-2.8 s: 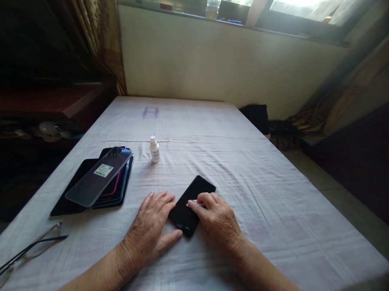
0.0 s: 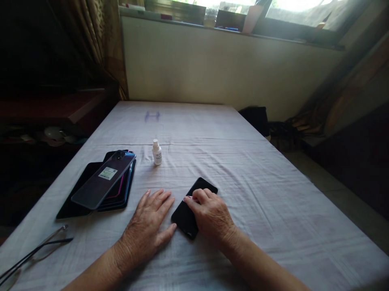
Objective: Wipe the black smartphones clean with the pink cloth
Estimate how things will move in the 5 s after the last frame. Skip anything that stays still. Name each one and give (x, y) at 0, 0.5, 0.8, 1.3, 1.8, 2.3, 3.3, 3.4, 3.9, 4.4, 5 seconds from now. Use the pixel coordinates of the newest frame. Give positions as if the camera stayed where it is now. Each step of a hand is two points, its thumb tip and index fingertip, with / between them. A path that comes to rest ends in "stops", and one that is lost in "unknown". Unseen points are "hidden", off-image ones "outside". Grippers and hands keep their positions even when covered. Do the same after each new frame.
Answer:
black smartphone: (193, 208) (193, 208) (193, 208) (193, 208) (193, 208) (193, 208) (193, 208) (193, 208) (195, 204) (191, 188) (190, 187)
small pink cloth: (189, 197) (190, 196) (186, 202) (188, 207) (192, 203) (195, 204) (200, 204) (207, 194) (207, 182) (200, 188) (197, 195)
left hand: (170, 221)/(176, 200) (169, 221)/(176, 200) (170, 221)/(176, 200) (170, 221)/(176, 201) (171, 221)/(175, 200) (171, 221)/(175, 201) (171, 222)/(176, 201) (174, 225)/(179, 203) (189, 227)/(187, 200) (173, 224)/(183, 211) (173, 224)/(185, 212)
right hand: (191, 201)/(186, 198) (190, 203)/(184, 199) (188, 209)/(182, 205) (189, 210)/(184, 208) (193, 208)/(187, 205) (197, 211)/(190, 207) (206, 208)/(196, 205) (216, 198)/(204, 193) (213, 184)/(203, 182) (209, 193)/(197, 188) (202, 199)/(194, 195)

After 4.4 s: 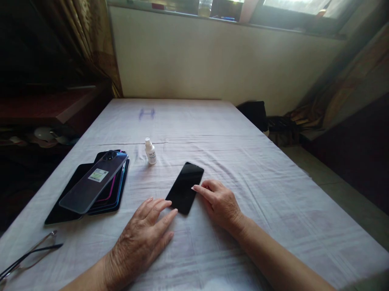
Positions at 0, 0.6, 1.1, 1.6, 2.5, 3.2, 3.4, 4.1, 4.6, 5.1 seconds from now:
small pink cloth: (195, 188) (192, 194) (191, 195) (192, 189) (188, 194) (181, 192) (187, 197) (186, 199) (201, 186) (210, 182)
left hand: (167, 225)/(178, 211) (167, 226)/(179, 213) (169, 227)/(179, 213) (170, 226)/(179, 212) (171, 225)/(178, 211) (170, 226)/(178, 212) (170, 226)/(179, 212) (171, 227)/(179, 211) (170, 211)/(181, 200) (187, 185)/(201, 184)
right hand: (204, 192)/(192, 187) (197, 199)/(189, 195) (195, 198)/(187, 195) (195, 195)/(188, 192) (190, 198)/(185, 196) (182, 197)/(178, 195) (191, 202)/(184, 199) (189, 204)/(182, 202) (211, 190)/(199, 184) (216, 184)/(206, 182)

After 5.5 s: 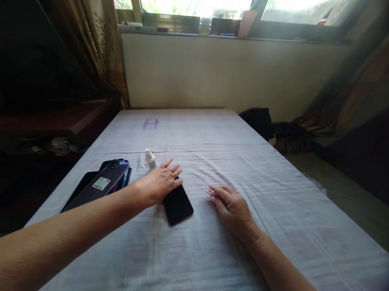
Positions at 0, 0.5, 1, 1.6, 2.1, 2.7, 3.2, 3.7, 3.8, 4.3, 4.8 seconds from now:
black smartphone: (176, 200) (173, 212) (173, 219) stops
small pink cloth: (210, 192) (202, 204) (195, 205) (194, 207) (191, 206) (195, 200) (196, 198) (189, 201) (190, 201) (191, 195) (190, 193)
left hand: (168, 195)/(179, 186) (163, 229)/(162, 201) (164, 247)/(169, 210) (162, 243)/(169, 209) stops
right hand: (216, 195)/(207, 189) (209, 206)/(200, 203) (201, 214)/(192, 206) (199, 214)/(191, 207) (197, 211)/(189, 206) (199, 206)/(191, 201) (198, 205)/(191, 200) (192, 205)/(187, 201) (193, 204)/(187, 201) (192, 200)/(188, 197) (192, 198)/(187, 194)

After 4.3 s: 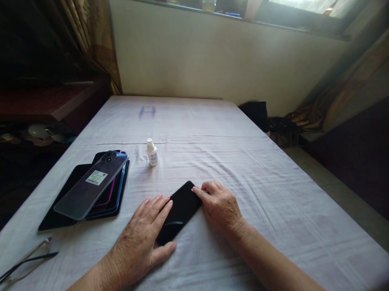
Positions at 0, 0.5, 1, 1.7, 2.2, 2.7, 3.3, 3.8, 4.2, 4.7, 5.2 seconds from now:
small pink cloth: (195, 188) (195, 186) (191, 187) (191, 183) (189, 183) (186, 186) (187, 186) (195, 189) (198, 196) (197, 195) (194, 198)
left hand: (167, 237)/(174, 204) (166, 237)/(174, 204) (166, 237)/(174, 204) (166, 237)/(174, 204) (166, 237)/(174, 203) (166, 237)/(174, 203) (167, 237)/(173, 204) (155, 227)/(171, 201) (162, 225)/(170, 200) (162, 223)/(170, 200) (160, 222)/(170, 199)
right hand: (197, 193)/(192, 191) (196, 191)/(191, 188) (195, 191)/(189, 188) (195, 188)/(188, 185) (192, 188)/(187, 186) (189, 191)/(184, 188) (191, 191)/(184, 188) (204, 190)/(191, 190) (208, 197)/(194, 196) (206, 197)/(192, 196) (202, 200)/(189, 200)

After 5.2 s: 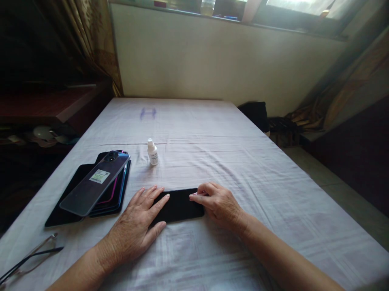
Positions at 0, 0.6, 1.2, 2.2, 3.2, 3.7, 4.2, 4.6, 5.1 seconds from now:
black smartphone: (176, 205) (176, 205) (176, 204) (182, 199) (186, 199) stops
small pink cloth: (193, 196) (191, 191) (192, 189) (196, 202) (187, 178) (190, 185) (185, 177) (198, 201) (202, 189)
left hand: (161, 219)/(170, 197) (161, 219)/(170, 197) (159, 215)/(169, 195) (169, 198)/(165, 177) (178, 200)/(173, 173) (178, 200)/(173, 173) (178, 201)/(173, 173) (179, 201)/(173, 173) (181, 210)/(186, 194)
right hand: (201, 198)/(189, 198) (199, 194)/(187, 193) (200, 193)/(187, 191) (205, 204)/(191, 204) (193, 182)/(183, 180) (196, 188)/(185, 187) (190, 181)/(180, 179) (204, 202)/(193, 204) (206, 191)/(199, 189)

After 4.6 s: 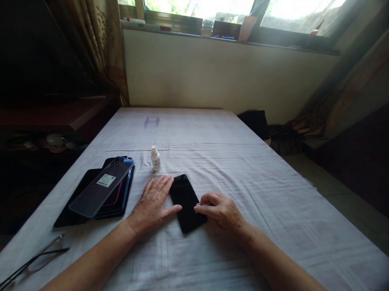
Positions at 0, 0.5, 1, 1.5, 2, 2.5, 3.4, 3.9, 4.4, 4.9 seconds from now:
small pink cloth: (198, 206) (202, 195) (207, 193) (208, 190) (212, 191) (206, 196) (204, 202) (201, 206) (194, 206) (195, 201)
left hand: (180, 206)/(175, 178) (182, 215)/(187, 199) (169, 201)/(180, 191) (171, 197)/(190, 182) (173, 207)/(188, 183) (180, 211)/(174, 184) (174, 221)/(169, 197) stops
right hand: (204, 207)/(194, 209) (206, 197)/(199, 194) (208, 194)/(207, 198) (209, 192)/(206, 191) (213, 191)/(209, 189) (209, 197)/(204, 197) (207, 207)/(199, 203) (205, 210)/(197, 206) (200, 209)/(193, 204) (202, 204)/(194, 199)

